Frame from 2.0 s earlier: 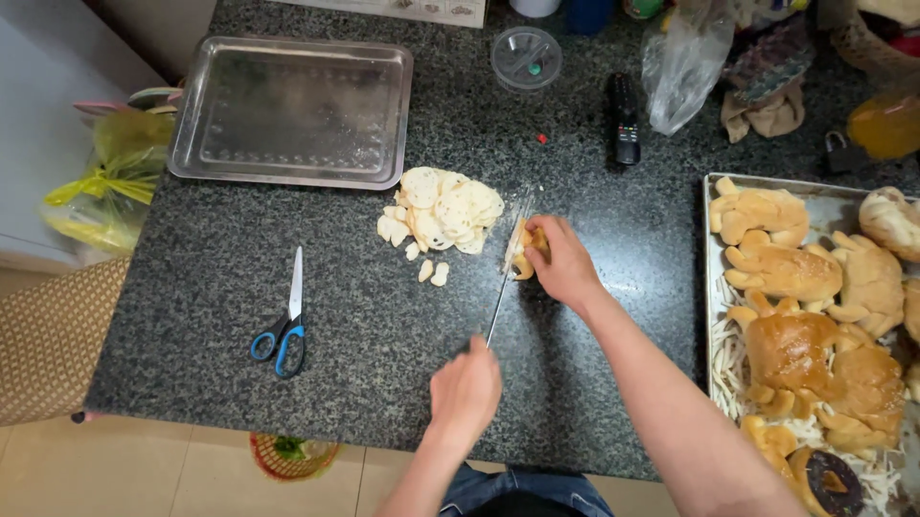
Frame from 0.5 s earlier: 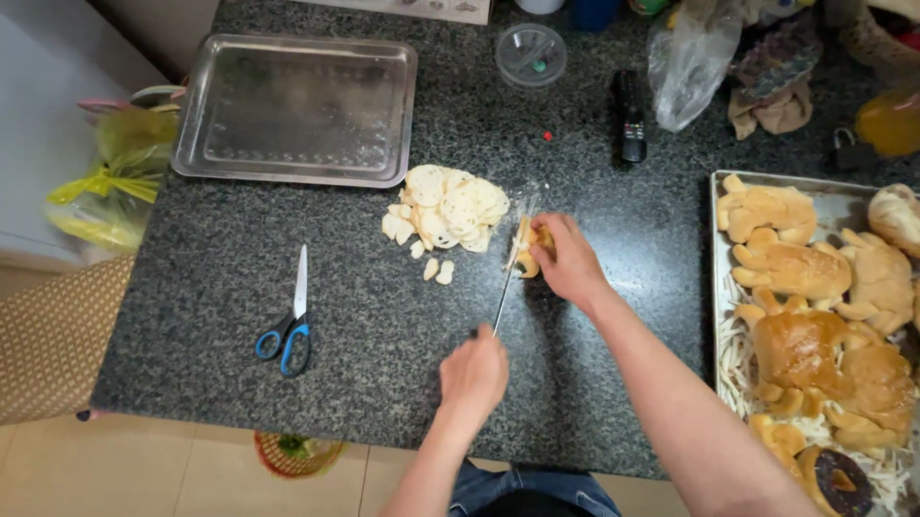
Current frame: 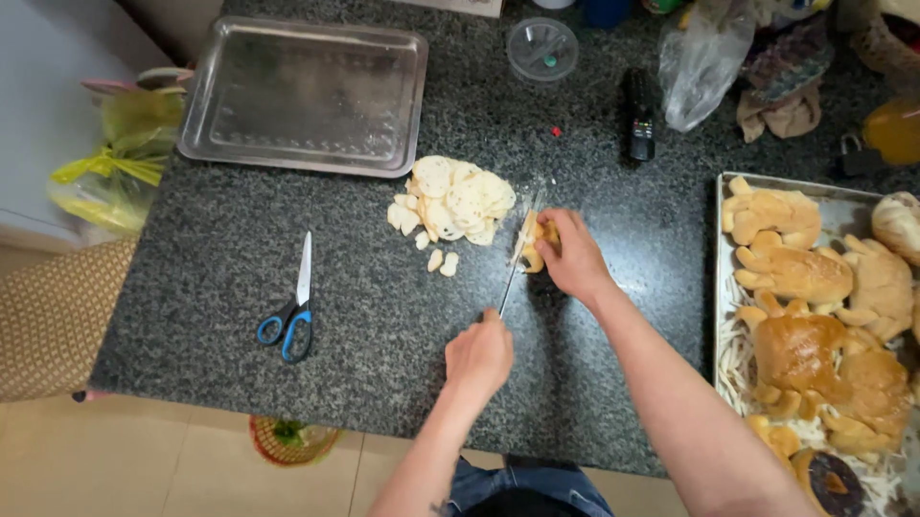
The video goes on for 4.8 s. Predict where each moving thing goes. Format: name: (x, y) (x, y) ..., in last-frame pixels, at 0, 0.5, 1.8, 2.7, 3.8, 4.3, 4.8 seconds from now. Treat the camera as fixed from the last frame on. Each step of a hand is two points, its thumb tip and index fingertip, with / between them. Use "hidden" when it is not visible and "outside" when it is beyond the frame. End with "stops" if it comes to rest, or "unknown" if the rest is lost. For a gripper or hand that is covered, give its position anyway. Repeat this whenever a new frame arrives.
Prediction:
long steel bread knife: (512, 273) (507, 287) (529, 257) (531, 243) (536, 244) (528, 239) (535, 246)
small golden bread roll piece: (538, 243) (538, 241) (546, 212) (547, 218) stops
left hand: (503, 331)/(491, 333) (493, 359)/(481, 349) (520, 318)/(504, 314) (522, 308)/(509, 304) (524, 310)/(510, 305) (518, 304)/(507, 299) (519, 308)/(507, 294)
right hand: (544, 247)/(543, 219) (542, 244)/(541, 216) (549, 225)/(552, 192) (552, 226)/(548, 199) (557, 225)/(555, 196) (547, 218)/(555, 203) (547, 221)/(553, 205)

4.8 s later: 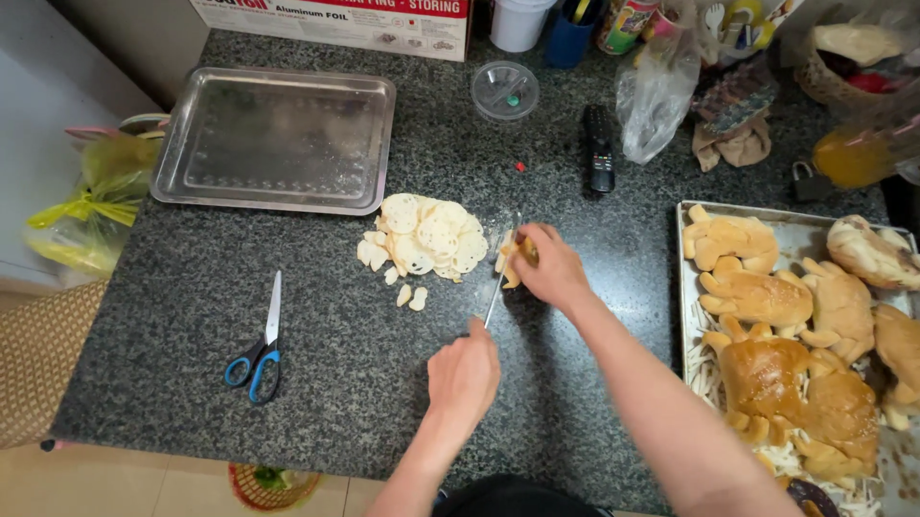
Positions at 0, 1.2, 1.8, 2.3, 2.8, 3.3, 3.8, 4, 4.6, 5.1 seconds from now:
left hand: (483, 346)/(474, 332) (489, 340)/(477, 325) (480, 364)/(470, 347) (482, 358)/(472, 352) (486, 345)/(477, 336) (484, 331)/(478, 318) (482, 332)/(478, 325) (480, 366)/(467, 353) (479, 336)/(472, 328) (479, 351)/(470, 342)

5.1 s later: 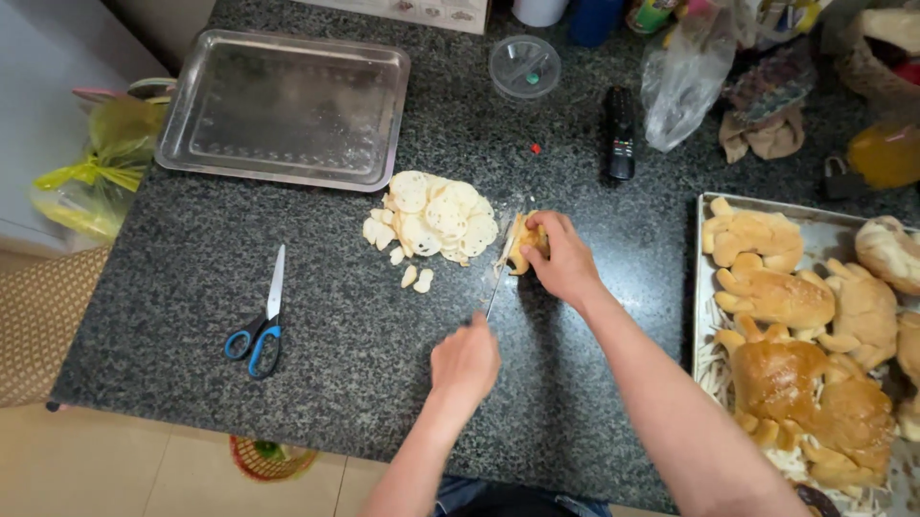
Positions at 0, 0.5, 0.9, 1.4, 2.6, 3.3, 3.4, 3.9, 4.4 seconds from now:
long steel bread knife: (499, 280) (495, 293) (495, 297) (467, 294) (512, 279) (511, 276) (515, 268) (514, 269) (510, 280)
left hand: (485, 340)/(477, 331) (478, 362)/(470, 357) (481, 364)/(470, 352) (455, 362)/(449, 357) (499, 345)/(485, 324) (497, 335)/(487, 323) (500, 329)/(488, 314) (498, 329)/(490, 313) (492, 344)/(487, 332)

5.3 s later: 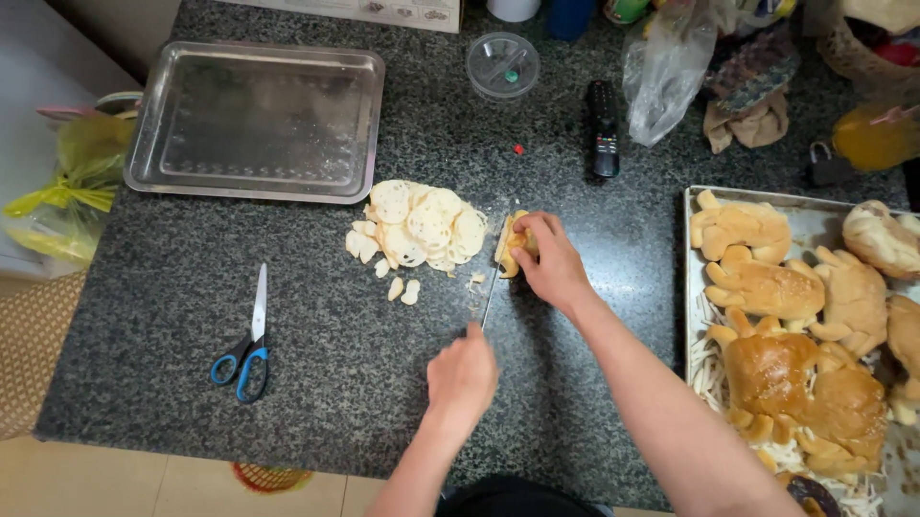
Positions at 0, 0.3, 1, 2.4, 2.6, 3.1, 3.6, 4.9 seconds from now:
long steel bread knife: (493, 284) (498, 265) (488, 291) (468, 296) (499, 278) (500, 276) (497, 284) (495, 286)
left hand: (477, 358)/(471, 337) (480, 324)/(476, 309) (476, 361)/(466, 355) (453, 359)/(444, 353) (490, 346)/(473, 339) (488, 346)/(471, 328) (482, 353)/(473, 341) (482, 350)/(472, 347)

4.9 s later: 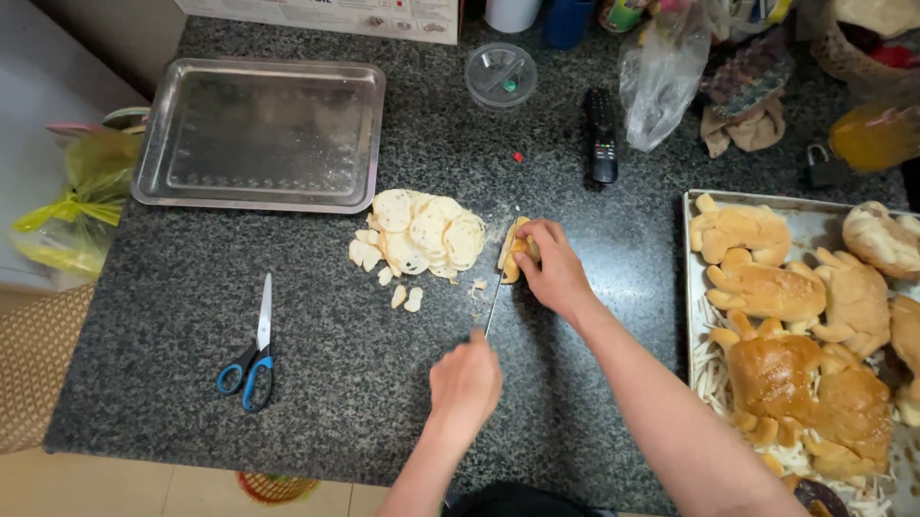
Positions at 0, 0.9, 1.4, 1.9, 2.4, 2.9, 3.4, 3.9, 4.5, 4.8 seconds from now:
long steel bread knife: (497, 292) (496, 284) (499, 276) (492, 298) (482, 325) (455, 306) (444, 306) (501, 285) (502, 286) (503, 277)
left hand: (485, 355)/(476, 353) (486, 346)/(480, 334) (485, 341)/(480, 327) (481, 363)/(471, 356) (469, 404)/(460, 407) (440, 379)/(427, 367) (433, 371)/(425, 372) (490, 344)/(476, 336) (494, 348)/(479, 338) (500, 342)/(482, 326)

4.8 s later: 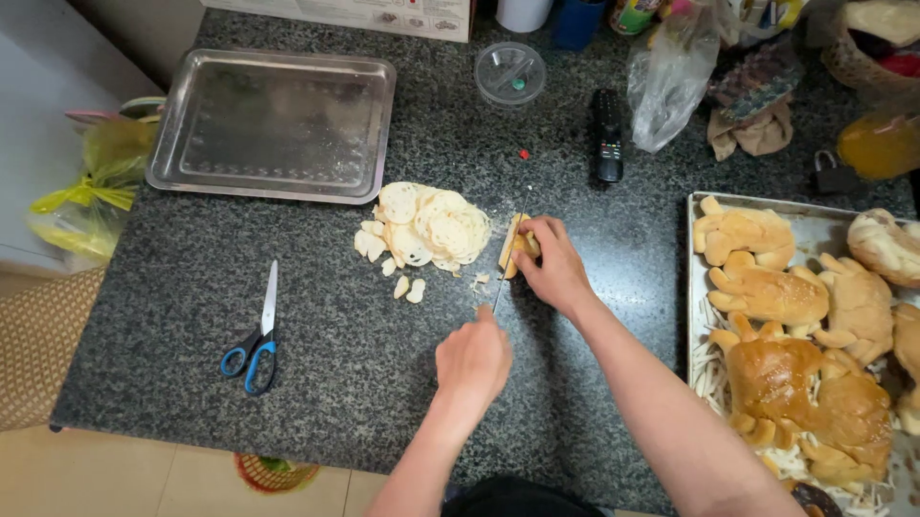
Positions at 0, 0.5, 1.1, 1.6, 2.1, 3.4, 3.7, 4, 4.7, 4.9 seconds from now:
long steel bread knife: (505, 273) (500, 286) (502, 275) (505, 266) (503, 268) (495, 284) (501, 265) (492, 293) (483, 317) (481, 313)
left hand: (499, 337)/(482, 320) (487, 351)/(479, 339) (492, 337)/(482, 326) (496, 323)/(484, 307) (493, 330)/(485, 316) (487, 347)/(478, 336) (490, 328)/(481, 317) (481, 360)/(471, 355) (466, 397)/(454, 389) (463, 392)/(456, 384)

